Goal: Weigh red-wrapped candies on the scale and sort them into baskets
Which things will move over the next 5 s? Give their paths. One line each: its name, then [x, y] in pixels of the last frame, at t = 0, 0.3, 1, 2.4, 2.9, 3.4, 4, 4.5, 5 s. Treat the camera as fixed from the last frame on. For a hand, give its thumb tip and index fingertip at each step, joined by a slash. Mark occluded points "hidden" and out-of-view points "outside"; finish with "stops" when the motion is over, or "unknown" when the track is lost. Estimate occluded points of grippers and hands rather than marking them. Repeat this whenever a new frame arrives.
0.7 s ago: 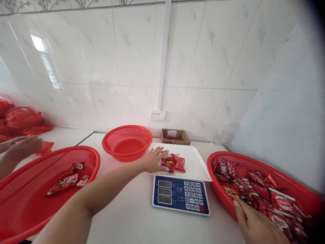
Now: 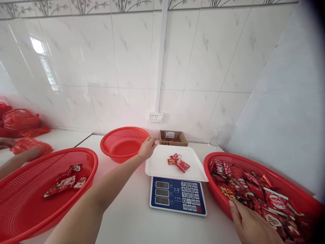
handful of red candy packets: [151, 144] [129, 148] [126, 150] stops
bunch of small red candies: [179, 162] [179, 162] [182, 162] [138, 147] stops
red candy packet with barcode: hidden hidden hidden hidden hidden hidden [219, 168] [176, 157] [176, 157]
left hand: [155, 144]/[157, 139] [141, 143]/[138, 136] [188, 167]/[185, 159] [155, 147]/[158, 149] [138, 163]/[139, 160] [141, 171]/[142, 170] stops
right hand: [232, 206]/[229, 200] [232, 206]/[229, 200] [231, 206]/[229, 200] [231, 206]/[229, 202] [232, 197]/[224, 187] [218, 180]/[217, 182] [224, 169]/[228, 171] unknown

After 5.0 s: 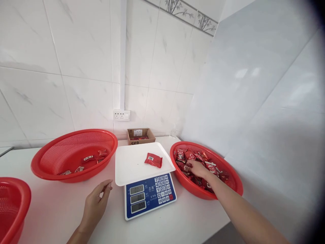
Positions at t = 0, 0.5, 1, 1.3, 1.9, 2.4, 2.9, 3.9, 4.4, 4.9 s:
handful of red printed candy packets: hidden hidden hidden [194, 166] [158, 162] [153, 161] [150, 163] [145, 165] stops
right hand: [187, 168]/[188, 168] [187, 173]/[186, 169] [189, 179]/[184, 173] [191, 168]/[189, 165] [160, 161]/[158, 160] [157, 154]/[154, 153] [153, 159]/[144, 152] [150, 158]/[152, 148] [185, 178]/[184, 176] [185, 169]/[189, 172]

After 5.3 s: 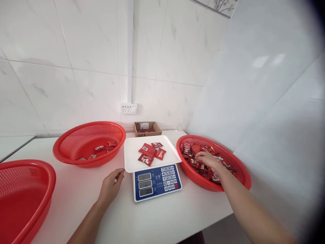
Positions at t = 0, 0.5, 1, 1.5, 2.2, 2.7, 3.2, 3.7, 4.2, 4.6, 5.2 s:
red plastic basket: [21, 198] [21, 198] [21, 198] [21, 198] [21, 198] [21, 198] [21, 198] [21, 198] [21, 198] [21, 198] outside
small orange-red candy: hidden hidden hidden [182, 150] [167, 157] [157, 163] stops
left hand: [123, 173]/[125, 172] [122, 173]/[125, 172] [123, 173]/[125, 173] [123, 174]/[126, 173] [122, 174]/[126, 172] [121, 174]/[125, 171] [120, 173]/[124, 170] [117, 169]/[119, 165] [62, 172]/[82, 157] [64, 170]/[79, 156] [46, 178]/[66, 164]
right hand: [198, 158]/[196, 158] [191, 171]/[191, 169] unknown

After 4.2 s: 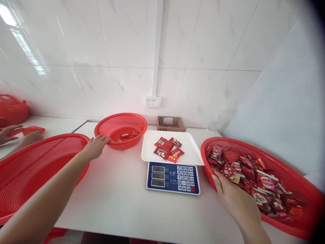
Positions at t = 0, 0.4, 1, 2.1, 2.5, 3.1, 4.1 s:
red plastic basket: [38, 173] [38, 173] [25, 172] [102, 142] stops
red plastic basket: [121, 131] [121, 131] [121, 131] [41, 144] [39, 146] stops
handful of red printed candy packets: [165, 151] [165, 151] [165, 151] [165, 151] [163, 152] [159, 148] [109, 139]
left hand: [96, 147]/[110, 139] [98, 146]/[109, 138] [88, 148]/[100, 142] [94, 133]/[93, 128] [167, 155]/[166, 140] [165, 145]/[165, 147] [163, 144]/[161, 136]

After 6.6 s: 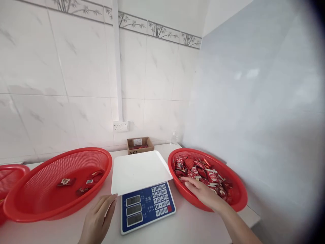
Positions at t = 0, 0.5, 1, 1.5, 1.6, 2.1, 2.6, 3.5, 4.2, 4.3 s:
handful of red and orange candies: hidden hidden [186, 177] [158, 162] [149, 165] [141, 168] [140, 172] stops
left hand: [112, 204]/[117, 198] [113, 207]/[115, 203] [111, 207]/[113, 204] [108, 205]/[112, 203] [107, 204]/[112, 203] [109, 205]/[114, 203] [109, 205]/[115, 204] stops

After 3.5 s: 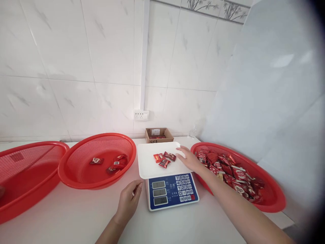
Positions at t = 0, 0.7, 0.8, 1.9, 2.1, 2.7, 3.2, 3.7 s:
dark red candy packet: hidden hidden [202, 158] [171, 163] [171, 163] [171, 163] [171, 163] hidden
red and white candy packet: hidden hidden hidden hidden hidden [203, 161] [174, 152] [166, 159]
right hand: [176, 154]/[174, 149] [199, 156]/[200, 155] [200, 153]/[201, 155] [181, 153]/[179, 147] [196, 151]/[193, 146] [205, 162]/[202, 157] [177, 148]/[176, 146] [164, 161]/[162, 154]

